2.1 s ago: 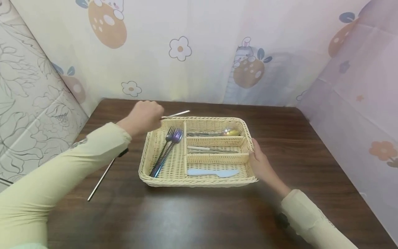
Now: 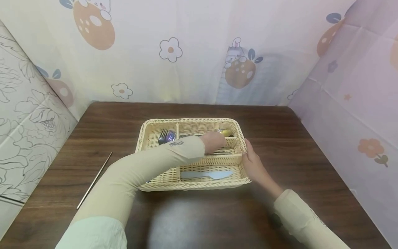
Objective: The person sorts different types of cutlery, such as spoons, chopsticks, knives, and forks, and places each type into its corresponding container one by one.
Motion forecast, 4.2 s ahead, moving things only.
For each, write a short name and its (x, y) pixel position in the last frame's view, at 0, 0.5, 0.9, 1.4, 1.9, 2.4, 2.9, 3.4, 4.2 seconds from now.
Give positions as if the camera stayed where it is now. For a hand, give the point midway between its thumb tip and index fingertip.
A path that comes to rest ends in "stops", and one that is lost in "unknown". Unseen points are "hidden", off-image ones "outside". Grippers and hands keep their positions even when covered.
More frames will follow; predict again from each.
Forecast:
silver metal chopstick: (95, 181) (95, 181) (95, 181) (89, 183) (89, 181) (104, 165) (131, 152) (165, 147) (201, 147)
left hand: (223, 146) (176, 134) (114, 159) (95, 181) (94, 180) (109, 164) (138, 151) (167, 146) (207, 146)

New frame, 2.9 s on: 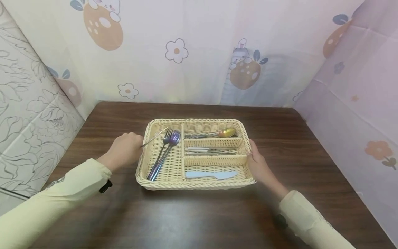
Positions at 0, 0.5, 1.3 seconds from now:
silver metal chopstick: (146, 144) (176, 142) (208, 145)
left hand: (144, 149) (172, 145) (212, 146)

